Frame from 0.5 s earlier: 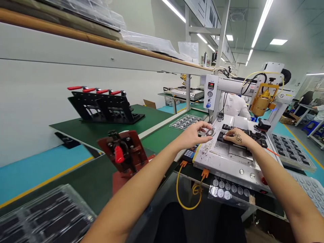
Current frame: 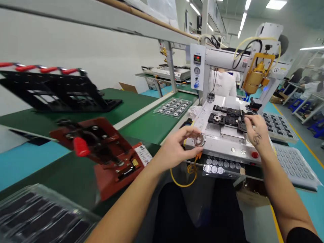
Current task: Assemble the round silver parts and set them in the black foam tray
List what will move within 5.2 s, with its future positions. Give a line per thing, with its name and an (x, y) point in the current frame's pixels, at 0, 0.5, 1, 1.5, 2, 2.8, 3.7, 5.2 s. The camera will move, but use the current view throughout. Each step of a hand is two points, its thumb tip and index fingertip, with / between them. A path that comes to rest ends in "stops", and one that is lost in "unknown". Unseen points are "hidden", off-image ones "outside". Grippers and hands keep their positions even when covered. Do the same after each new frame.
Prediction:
round silver ring housing: (199, 140) (217, 176) (219, 175) (222, 175) (213, 178) (213, 183) (214, 185) (211, 179)
small silver disc: hidden hidden hidden hidden (226, 177) (222, 183) (215, 185) (212, 177)
left hand: (201, 149)/(200, 134) (216, 182)/(218, 170) (218, 183)/(220, 173) (222, 183)/(222, 174) (218, 186)/(213, 173) (212, 182)/(216, 174) (215, 184)/(218, 174) (211, 185)/(209, 172)
right hand: (244, 121)/(242, 120) (249, 165)/(249, 165) (224, 173)/(219, 172) (240, 175)/(238, 175) (227, 174)/(229, 176) (224, 180)/(227, 186) (219, 182)/(222, 188) (213, 180)/(215, 181)

